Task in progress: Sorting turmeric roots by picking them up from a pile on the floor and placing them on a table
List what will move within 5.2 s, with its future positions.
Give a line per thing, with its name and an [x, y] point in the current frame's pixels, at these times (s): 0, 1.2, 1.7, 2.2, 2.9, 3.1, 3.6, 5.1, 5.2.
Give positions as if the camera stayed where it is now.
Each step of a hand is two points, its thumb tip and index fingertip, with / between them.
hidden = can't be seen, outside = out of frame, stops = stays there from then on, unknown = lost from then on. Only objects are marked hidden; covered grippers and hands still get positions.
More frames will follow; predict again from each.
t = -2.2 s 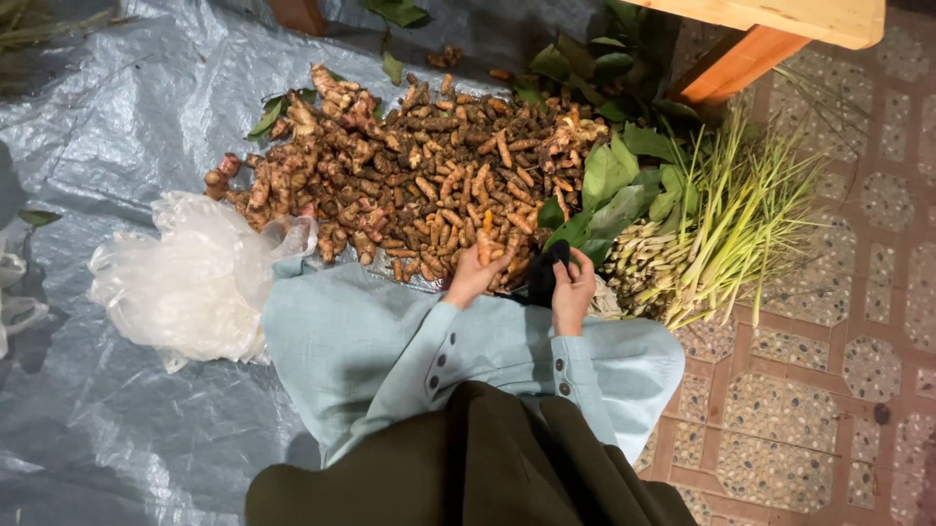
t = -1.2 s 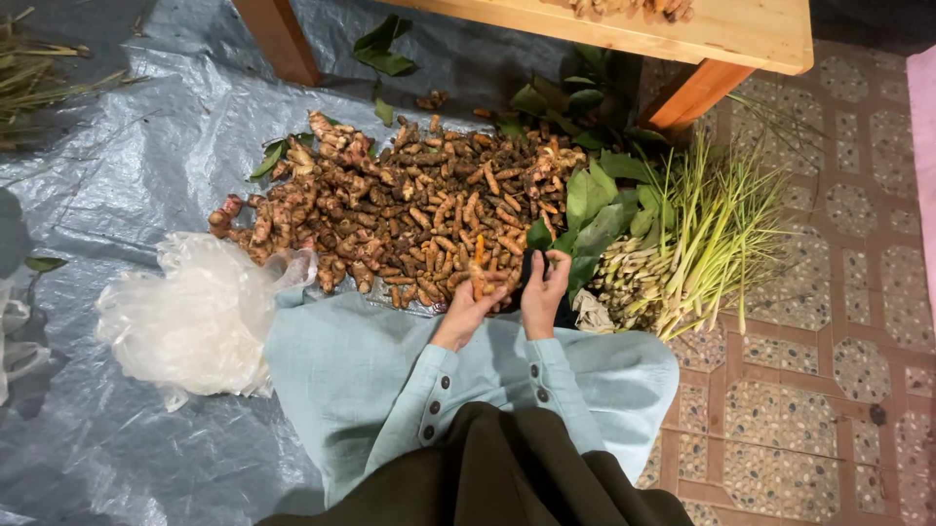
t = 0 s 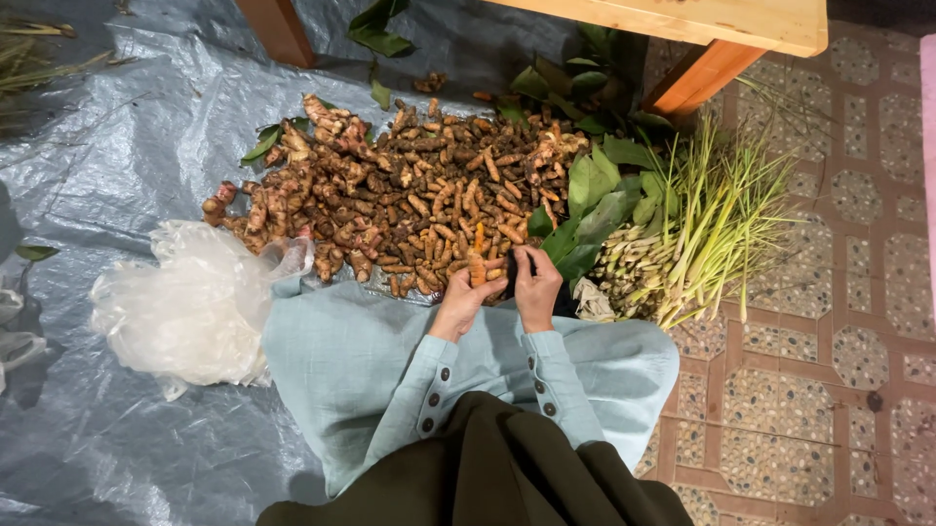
black cloth: [513, 270] [509, 286] [523, 283] [529, 271] [517, 256] [518, 261] [518, 290] [532, 267] [532, 257]
small bunch of turmeric roots: [477, 269] [473, 261] [448, 268] [456, 262] [468, 254] [472, 257] [468, 265] [441, 264] [435, 259]
bright orange turmeric piece: [480, 234] [480, 234] [480, 234] hidden hidden hidden [508, 268] [462, 254] [458, 251]
left hand: [510, 281]/[501, 260] [504, 272]/[498, 268] [481, 273]/[464, 263] [477, 245]/[473, 232] [508, 260]/[493, 266] [513, 267]/[495, 273] [507, 268]/[498, 267] [473, 255]/[462, 249] [470, 251]/[461, 246]
right hand: [517, 249]/[513, 248] [500, 257]/[508, 246] [537, 248]/[531, 248] [537, 280]/[550, 252] [503, 252]/[521, 225] [509, 250]/[511, 245] [536, 249]/[524, 247] [521, 253]/[527, 252] [521, 245]/[528, 242]

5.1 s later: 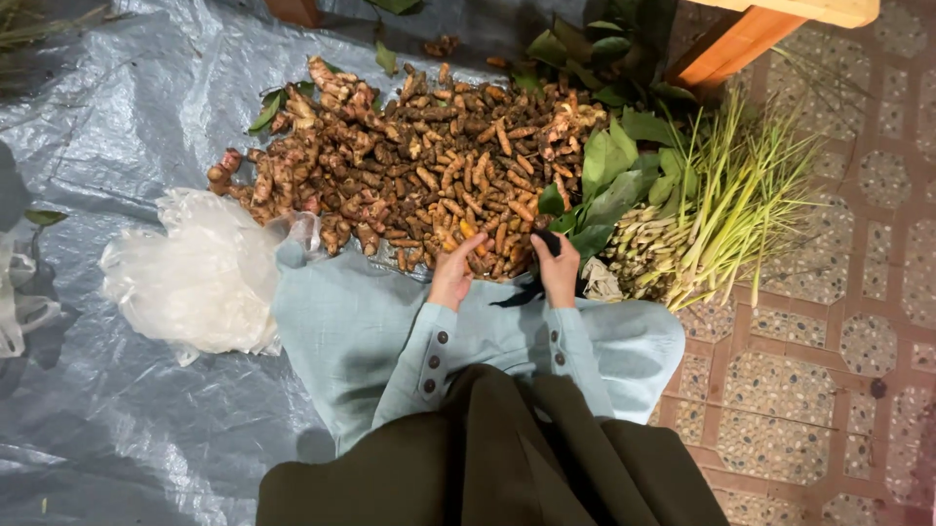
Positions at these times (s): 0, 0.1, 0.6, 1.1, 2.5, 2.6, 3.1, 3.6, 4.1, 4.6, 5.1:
black cloth: [543, 251] [543, 240] [516, 290] hidden [538, 223] [542, 223] [530, 242] [542, 253] [532, 230] [553, 232] [525, 252]
small bunch of turmeric roots: [449, 244] [443, 239] [437, 232] [452, 248] [475, 239] [474, 237] [476, 223] [464, 216] [484, 229] [472, 218] [480, 219]
bright orange turmeric piece: [471, 235] [467, 232] [472, 238] [471, 241] [499, 241] [499, 240] [499, 242] [490, 220] [506, 243] [507, 216] [514, 215]
left hand: [482, 237]/[471, 229] [480, 233]/[470, 226] [466, 220]/[471, 218] [464, 221]/[464, 217] [517, 234]/[502, 218] [513, 227]/[505, 221] [509, 221]/[501, 214] [498, 212]/[492, 202] [522, 234]/[516, 221] [505, 212]/[500, 202] [498, 196]/[508, 190]
right hand: [532, 236]/[538, 235] [532, 227]/[540, 224] [512, 223]/[511, 226] [494, 235]/[501, 220] [540, 217]/[544, 214] [545, 215]/[553, 215] [532, 233]/[536, 227] [545, 217]/[564, 200] [534, 203]/[529, 203] [523, 223]/[532, 220] [518, 225]/[529, 202]

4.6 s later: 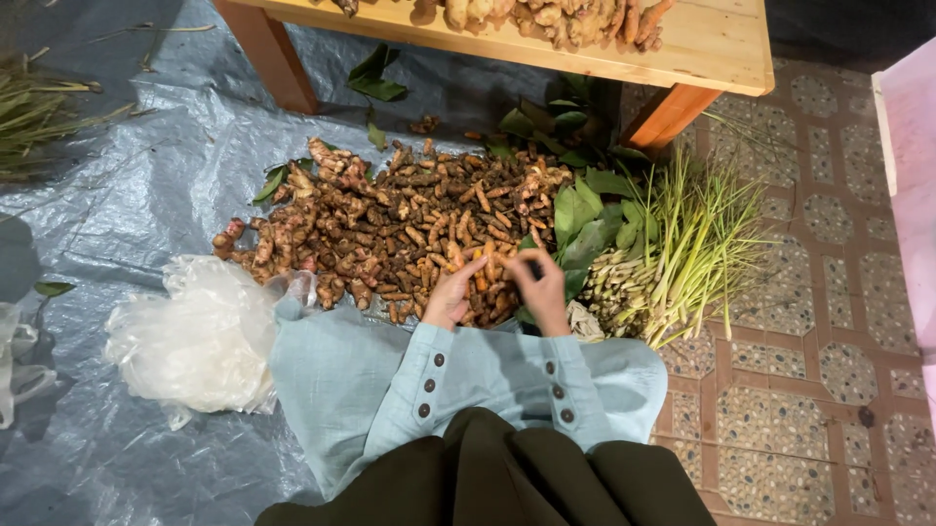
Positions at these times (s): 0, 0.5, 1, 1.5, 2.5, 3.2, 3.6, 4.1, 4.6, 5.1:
black cloth: [531, 272] [507, 290] [518, 289] [598, 164] [630, 97] [668, 74] [663, 81] [612, 160] [512, 274] [510, 290]
small bunch of turmeric roots: [458, 263] [466, 263] [498, 233] [576, 90] outside [643, 6] [647, 4] [645, 21] stops
bright orange turmeric piece: [490, 262] [496, 259] [525, 253] [622, 118] [666, 20] [663, 33] stops
left hand: [487, 257]/[483, 249] [480, 243]/[490, 238] [529, 228]/[521, 223] [601, 108]/[575, 96] [653, 25]/outside [620, 47]/outside [633, 38]/outside [608, 126]/[603, 112] [512, 255]/[509, 256] [511, 308]/[516, 302]
right hand: [504, 264]/[512, 262] [500, 266]/[508, 246] [513, 260]/[533, 243] [629, 124]/[642, 117] [659, 22]/[677, 7] [674, 27]/[702, 13] [659, 47]/[681, 33] [625, 149]/[632, 121] [536, 260]/[540, 234] [522, 289]/[510, 290]

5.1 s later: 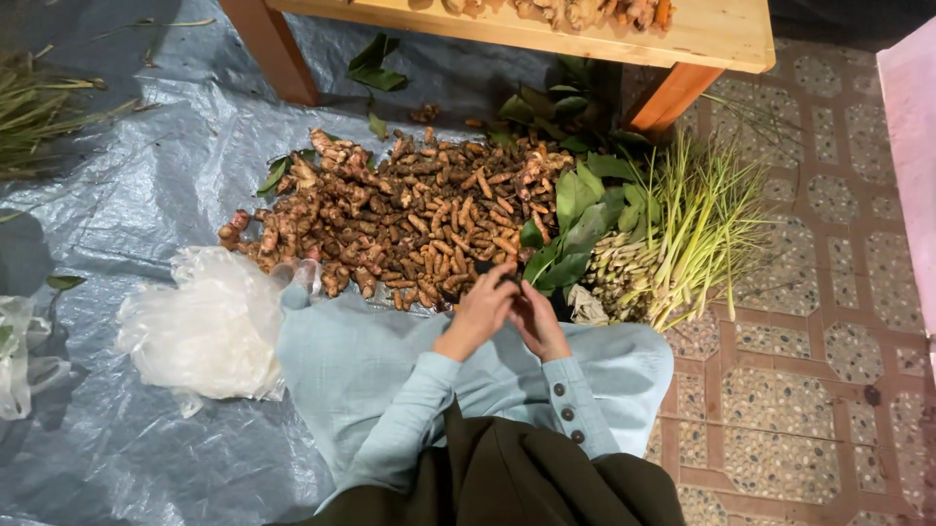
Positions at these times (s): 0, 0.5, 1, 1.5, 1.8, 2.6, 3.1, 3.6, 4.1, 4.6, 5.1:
black cloth: [509, 281] [525, 310] [532, 315] [534, 315] [539, 316] [500, 279] [537, 285] [537, 285] [520, 303] [526, 304] [529, 289]
thick tan turmeric root: hidden hidden hidden hidden hidden [504, 290] [515, 272] [512, 277] [495, 284] [484, 274] [474, 281]
left hand: [510, 299]/[516, 292] [507, 282]/[505, 274] [538, 235]/[542, 231] [541, 224]/[527, 211] [547, 230]/[539, 234] [518, 300]/[508, 291] [497, 277]/[497, 279] [512, 280]/[507, 272] [494, 283]/[495, 275] [488, 276]/[485, 264] [482, 269]/[474, 266]
right hand: [522, 280]/[510, 281] [541, 291]/[540, 288] [549, 292]/[543, 294] [543, 291]/[540, 290] [542, 295]/[542, 291] [532, 269]/[530, 266] [563, 264]/[558, 266] [525, 272]/[534, 273] [531, 256]/[534, 253] [527, 250]/[532, 242] [524, 250]/[529, 237]

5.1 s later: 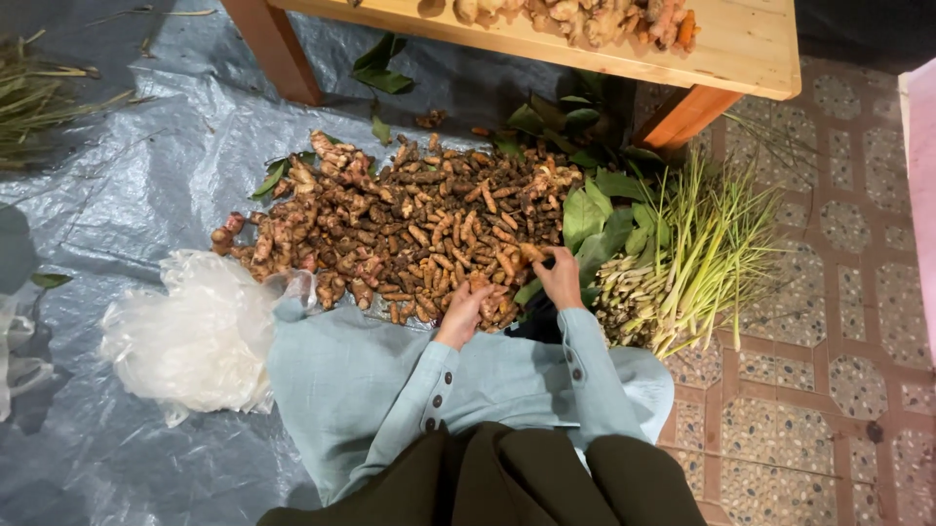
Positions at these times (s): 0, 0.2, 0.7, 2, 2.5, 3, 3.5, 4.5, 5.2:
black cloth: [540, 304] [527, 297] [522, 285] [509, 267] [500, 290] [516, 282] [511, 316] [491, 310] [509, 286]
thick tan turmeric root: [484, 294] [484, 303] [482, 313] [476, 324] [477, 315] [482, 320] [467, 298] [476, 260] [487, 261]
long tan turmeric root: [534, 254] [507, 274] [490, 291] [496, 309] [490, 306] [497, 308] [483, 290] [461, 304] [462, 296]
left hand: [494, 283]/[484, 278] [490, 269]/[488, 272] [498, 294]/[492, 282] [501, 293]/[499, 282] [491, 284]/[495, 284] [497, 295]/[497, 290] [477, 275]/[472, 272] [470, 279]/[464, 275] [488, 285]/[469, 274]
right hand: [536, 263]/[542, 250] [513, 284]/[511, 265] [518, 291]/[532, 267] [511, 264]/[508, 259] [492, 288]/[499, 278] [512, 274]/[515, 271] [496, 308]/[506, 291] [489, 303]/[490, 288] [525, 269]/[529, 259]

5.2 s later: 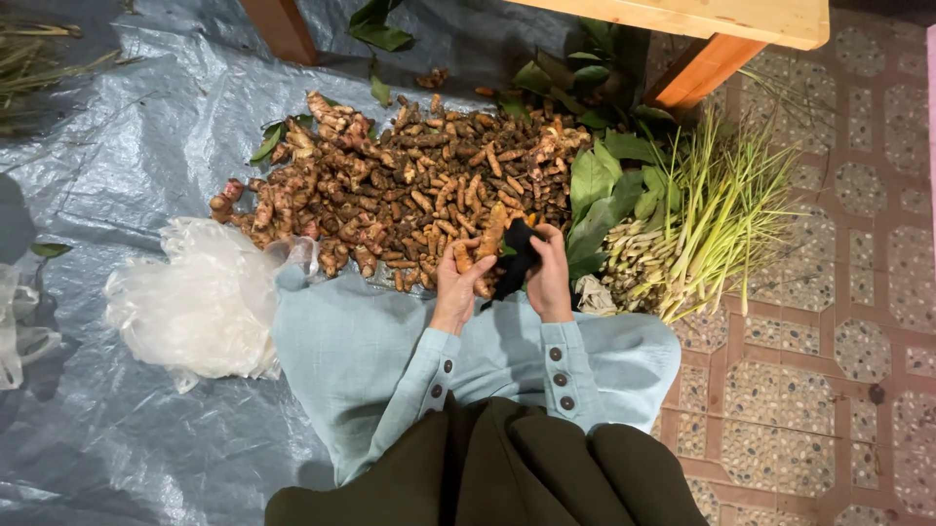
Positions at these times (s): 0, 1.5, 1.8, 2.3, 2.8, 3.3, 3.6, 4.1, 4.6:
black cloth: [516, 256] [515, 252] [530, 245] [513, 252] [517, 251] [571, 251] [615, 185] [655, 138] outside
thick tan turmeric root: [493, 231] [503, 261] [514, 249] [488, 220] [490, 201] [546, 126] outside outside outside
long tan turmeric root: [468, 267] [488, 293] [490, 294] [490, 275] [506, 243] [584, 185] [646, 124] [684, 59] outside
left hand: [494, 256]/[475, 244] [515, 280]/[504, 249] [520, 276]/[506, 249] [493, 248]/[485, 227] [486, 197]/[486, 189] [545, 137]/[535, 127] outside outside [613, 8]/outside
right hand: [533, 239]/[537, 227] [521, 241]/[525, 236] [546, 237]/[551, 231] [498, 251]/[509, 226] [505, 254]/[516, 238] [593, 210]/[597, 205] [645, 152]/[642, 149] [682, 90]/[686, 87] outside

